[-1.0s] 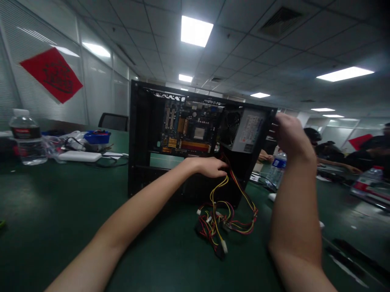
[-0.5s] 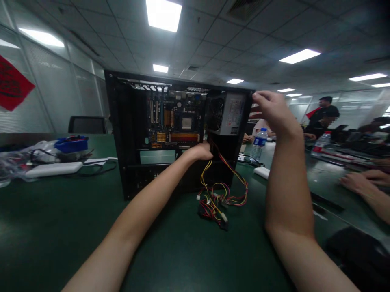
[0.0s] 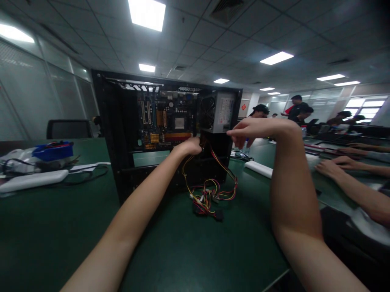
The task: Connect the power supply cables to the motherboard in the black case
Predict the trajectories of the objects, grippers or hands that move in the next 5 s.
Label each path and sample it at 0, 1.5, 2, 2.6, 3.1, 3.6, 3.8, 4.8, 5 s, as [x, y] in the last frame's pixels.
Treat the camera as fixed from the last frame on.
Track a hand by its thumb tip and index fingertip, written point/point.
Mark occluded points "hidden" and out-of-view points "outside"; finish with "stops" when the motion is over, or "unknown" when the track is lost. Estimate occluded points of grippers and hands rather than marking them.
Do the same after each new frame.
multicolored power supply cable bundle: [207, 182] [188, 172] [186, 160] [185, 150] [194, 132] [205, 143] [205, 143] [194, 163] [190, 166]
left hand: [199, 151]/[202, 146] [193, 129]/[196, 124] [192, 124]/[198, 117] [179, 121]/[189, 118] [192, 122]/[201, 112] [192, 134]/[204, 119] [200, 143]/[209, 122] [185, 153]/[192, 155] [181, 153]/[194, 152]

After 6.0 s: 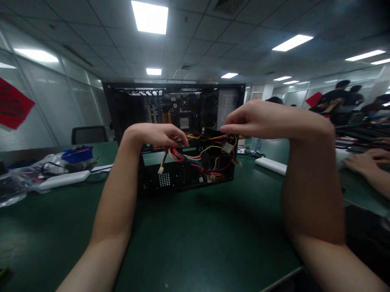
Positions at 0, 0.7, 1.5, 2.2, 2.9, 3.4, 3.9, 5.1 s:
multicolored power supply cable bundle: [202, 158] [204, 149] [217, 141] [219, 142] [219, 144] [211, 169] [213, 177] [213, 146]
left hand: [181, 147]/[188, 147] [194, 133]/[198, 136] [207, 142]/[211, 141] [180, 131]/[182, 129] [191, 152]/[198, 145] [177, 97]/[193, 105] [207, 157]/[219, 163] [190, 129]/[193, 132]
right hand: [218, 133]/[228, 138] [196, 156]/[203, 154] [208, 120]/[203, 123] [215, 116]/[204, 125] [236, 84]/[219, 108] [217, 184]/[212, 188] [208, 177]/[209, 183] [218, 134]/[208, 126]

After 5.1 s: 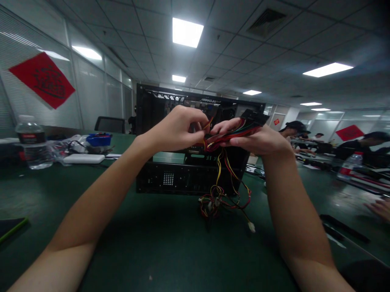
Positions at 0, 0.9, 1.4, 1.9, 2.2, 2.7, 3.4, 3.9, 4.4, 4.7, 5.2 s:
multicolored power supply cable bundle: [222, 154] [217, 157] [213, 156] [213, 153] [207, 158] [206, 168] [206, 169] [206, 169] [206, 171] stops
left hand: [204, 135]/[206, 138] [215, 138]/[204, 146] [209, 131]/[203, 140] [208, 132]/[202, 141] [195, 137]/[190, 144] [184, 148]/[181, 152] [185, 150]/[184, 155] [189, 154]/[185, 156] [190, 155]/[187, 153] [195, 157]/[191, 152] [192, 155]/[189, 151]
right hand: [229, 145]/[221, 135] [213, 134]/[213, 132] [208, 125]/[210, 110] [206, 123]/[207, 108] [195, 126]/[196, 112] [197, 145]/[188, 140] [204, 153]/[203, 153] [202, 156]/[201, 155] stops

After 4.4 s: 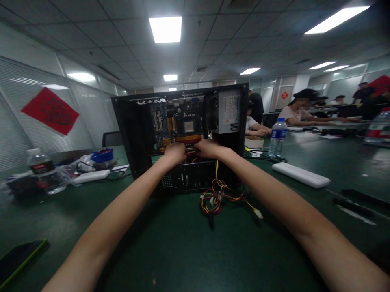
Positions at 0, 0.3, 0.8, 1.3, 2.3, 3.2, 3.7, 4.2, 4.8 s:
left hand: [185, 154]/[182, 152] [190, 155]/[186, 151] [187, 154]/[184, 150] [189, 155]/[186, 150] [184, 157]/[182, 161] [184, 156]/[183, 160] [186, 150]/[182, 148] [187, 150]/[183, 150] [186, 157]/[183, 162]
right hand: [197, 154]/[198, 153] [198, 155]/[200, 152] [198, 155]/[199, 152] [200, 156]/[200, 153] [192, 152]/[191, 150] [193, 153]/[193, 146] [196, 149]/[198, 150] [196, 150]/[198, 151] [195, 156]/[195, 157]

